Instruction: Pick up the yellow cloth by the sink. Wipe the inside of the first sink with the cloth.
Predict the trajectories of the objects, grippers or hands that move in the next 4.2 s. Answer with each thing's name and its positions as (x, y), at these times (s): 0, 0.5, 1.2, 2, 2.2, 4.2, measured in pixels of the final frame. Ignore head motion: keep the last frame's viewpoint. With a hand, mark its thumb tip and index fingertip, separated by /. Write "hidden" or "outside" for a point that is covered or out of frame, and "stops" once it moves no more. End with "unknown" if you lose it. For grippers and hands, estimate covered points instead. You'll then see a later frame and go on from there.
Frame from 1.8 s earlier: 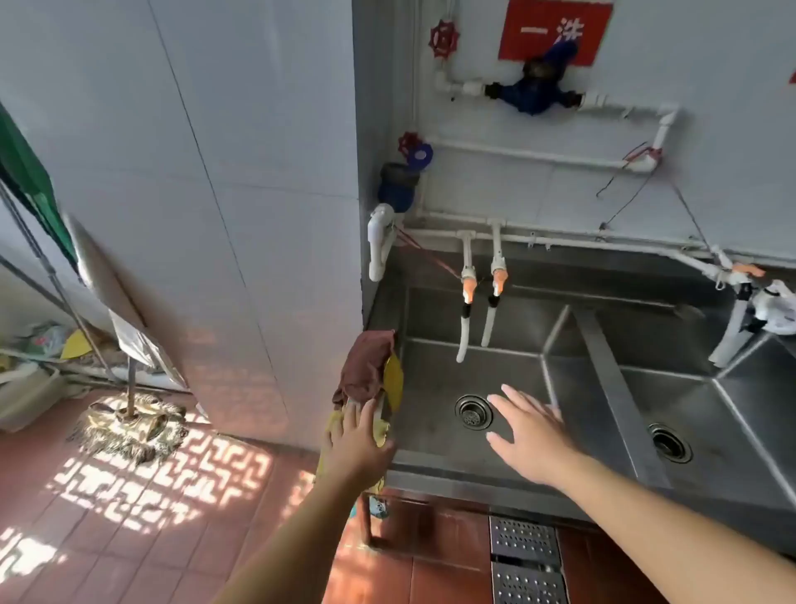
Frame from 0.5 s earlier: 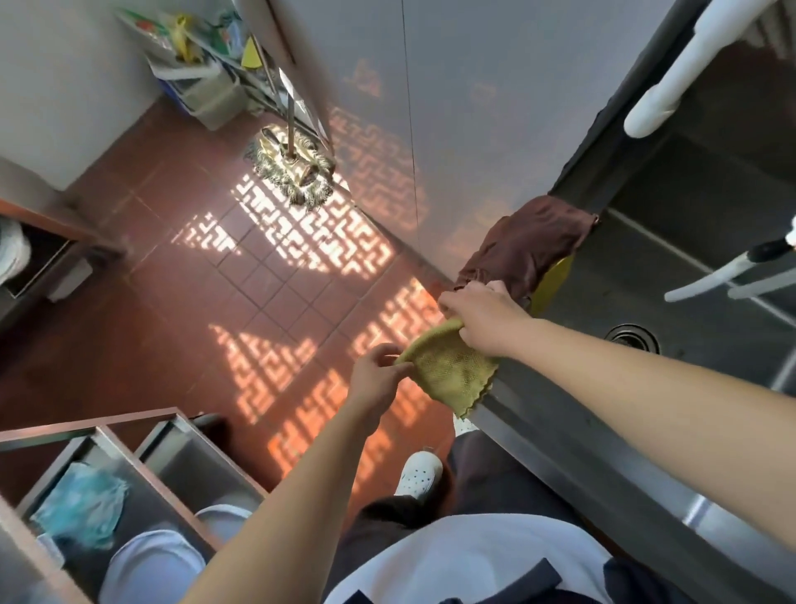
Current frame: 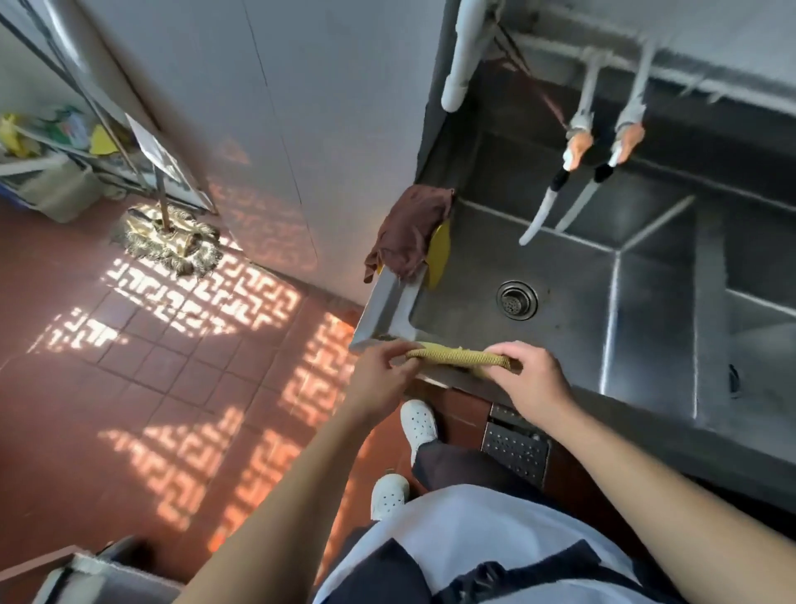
yellow textured cleaning cloth: (458, 357) (600, 409) (612, 403) (628, 389) (627, 384) (463, 253)
left hand: (420, 364)/(431, 357) (545, 384)/(552, 381) (547, 403)/(552, 405) (591, 405)/(596, 404) (582, 380)/(591, 380) (464, 271)/(462, 266)
right hand: (485, 369)/(481, 360) (616, 408)/(616, 392) (611, 435)/(603, 418) (629, 378)/(629, 371) (651, 361)/(645, 355) (542, 347)/(559, 324)

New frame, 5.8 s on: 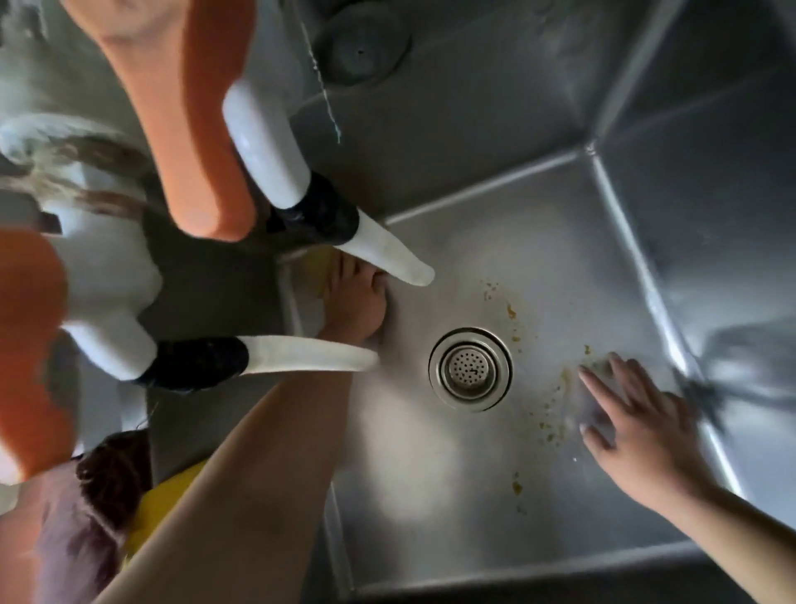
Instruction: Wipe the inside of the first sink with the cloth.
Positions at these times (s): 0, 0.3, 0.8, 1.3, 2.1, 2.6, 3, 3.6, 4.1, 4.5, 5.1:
yellow textured cleaning cloth: (326, 268) (355, 298) (393, 427) (468, 589) (415, 228) (511, 294) (544, 436) (570, 598) (462, 405) (549, 567) (415, 290)
left hand: (380, 273)/(375, 262) (389, 317)/(380, 286) (394, 460)/(416, 407) (451, 589)/(472, 565) (449, 235)/(417, 213) (542, 339)/(539, 283) (550, 498)/(581, 450) (571, 599)/(582, 580) (453, 429)/(460, 418) (535, 579)/(548, 562) (404, 310)/(413, 288)
right hand: (581, 426)/(584, 366) (582, 427)/(585, 366) (612, 489)/(597, 435) (659, 537)/(630, 475) (600, 445)/(617, 377) (593, 458)/(599, 380) (649, 486)/(624, 407) (639, 502)/(618, 423) (628, 507)/(603, 428) (634, 505)/(604, 426) (623, 492)/(603, 413)

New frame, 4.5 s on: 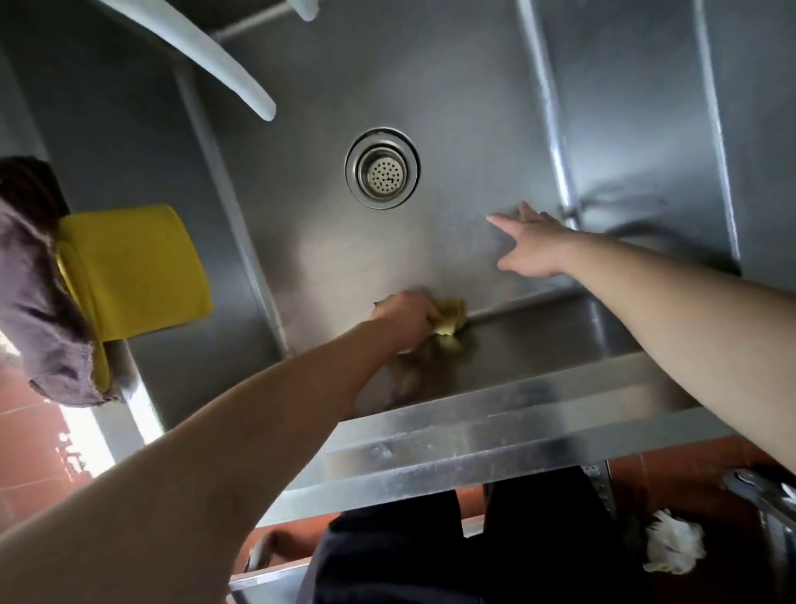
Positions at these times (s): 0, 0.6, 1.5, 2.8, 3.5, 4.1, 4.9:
yellow textured cleaning cloth: (442, 318) (327, 83) (528, 219) (482, 6) (538, 245) (528, 295) (393, 321)
left hand: (430, 324)/(442, 317) (316, 102)/(326, 82) (499, 197)/(517, 185) (530, 40)/outside (606, 291)/(579, 258) (571, 311)/(539, 304) (411, 335)/(379, 333)
right hand: (503, 261)/(492, 210) (498, 254)/(492, 200) outside outside (616, 161)/(637, 55) (603, 297)/(633, 217) (607, 297)/(644, 215)

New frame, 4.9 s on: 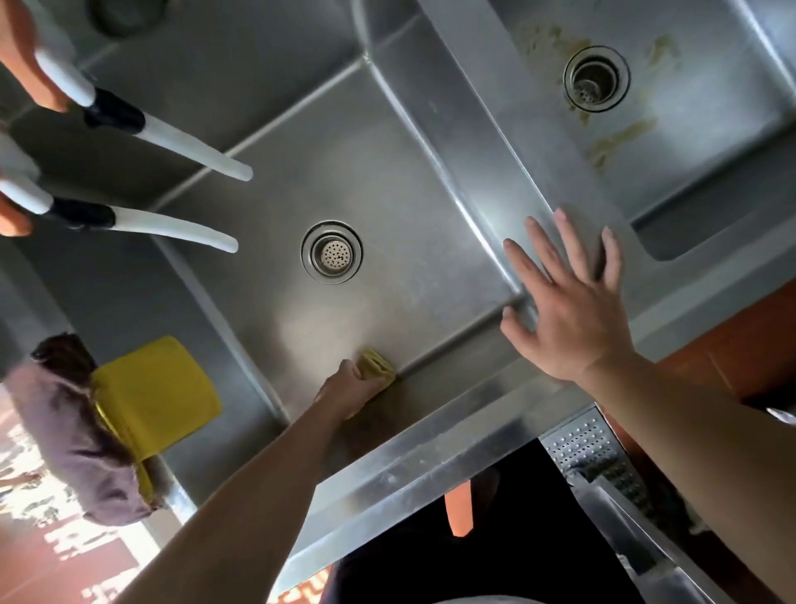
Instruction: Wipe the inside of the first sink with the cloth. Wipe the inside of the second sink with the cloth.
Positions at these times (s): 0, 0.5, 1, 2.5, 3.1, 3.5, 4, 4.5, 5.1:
yellow textured cleaning cloth: (373, 369) (372, 372) (735, 343) outside outside (746, 83) (574, 40) (448, 17) (523, 129)
left hand: (391, 376)/(365, 382) (364, 371)/(365, 374) (743, 380)/(733, 346) outside outside (555, 62)/(496, 5) (547, 14)/outside (542, 36)/outside (541, 16)/outside
right hand: (512, 305)/(516, 242) (509, 314)/(517, 240) (735, 414)/(744, 317) outside outside (771, 45)/(727, 72) (577, 28)/(551, 27) (449, 66)/(425, 28) (532, 178)/(497, 160)

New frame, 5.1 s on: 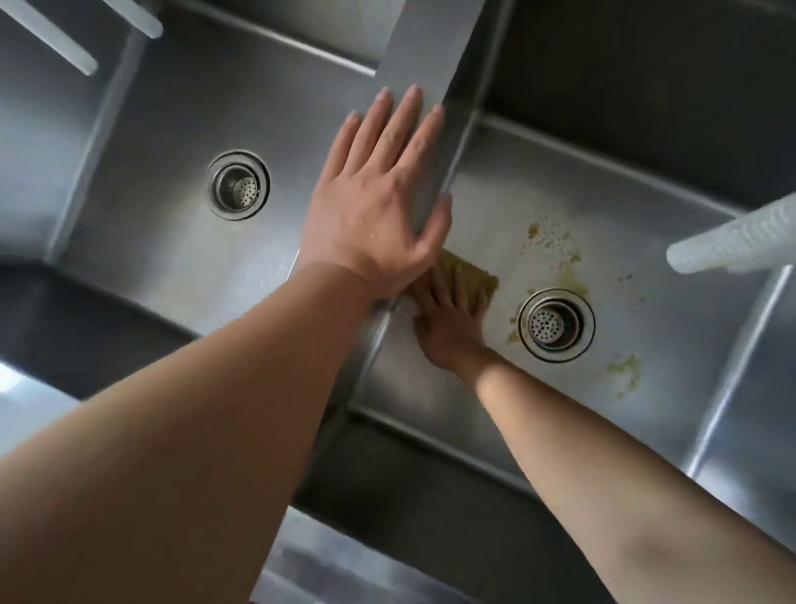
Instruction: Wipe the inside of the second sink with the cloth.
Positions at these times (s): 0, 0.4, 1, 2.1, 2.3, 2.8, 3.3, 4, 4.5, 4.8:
yellow textured cleaning cloth: (458, 279) (400, 378) (453, 356) (504, 242) (471, 301) (471, 409) (565, 451) (722, 242) (663, 240) (539, 262)
left hand: (444, 192)/(432, 99) (446, 186)/(435, 90) (451, 179)/(438, 84) (440, 193)/(435, 92) (438, 194)/(436, 89) (432, 196)/(436, 84) (420, 205)/(451, 92) (459, 356)/(445, 298) (460, 364)/(455, 307) (461, 367)/(454, 309)
right hand: (418, 319)/(414, 275) (408, 421)/(373, 400) (472, 351)/(450, 325) (504, 280)/(488, 239) (485, 335)/(458, 297) (496, 474)/(477, 439) (575, 463)/(560, 451) (698, 269)/(705, 249) (635, 273)/(638, 239) (553, 283)/(530, 259)

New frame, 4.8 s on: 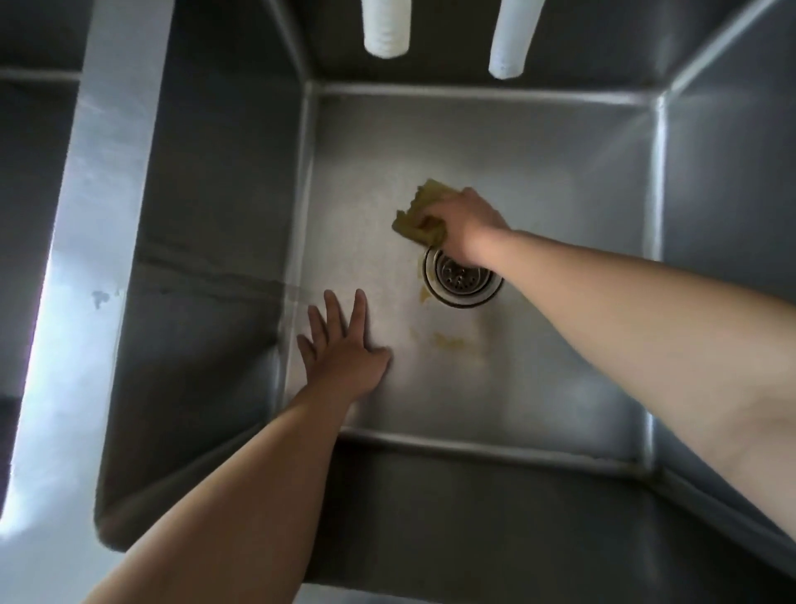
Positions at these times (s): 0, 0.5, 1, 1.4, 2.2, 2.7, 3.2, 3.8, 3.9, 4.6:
yellow textured cleaning cloth: (425, 213) (428, 366) (611, 239) (471, 324) (439, 293) (461, 442) outside outside outside outside
left hand: (385, 348)/(358, 289) (360, 354)/(357, 289) (371, 352)/(356, 286) (376, 349)/(359, 286) (363, 349)/(357, 285) (359, 340)/(367, 300) outside unknown
right hand: (446, 228)/(417, 213) (435, 391)/(421, 377) (619, 257)/(606, 226) (492, 356)/(456, 327) (442, 307)/(427, 276) (467, 437)/(430, 437) outside unknown

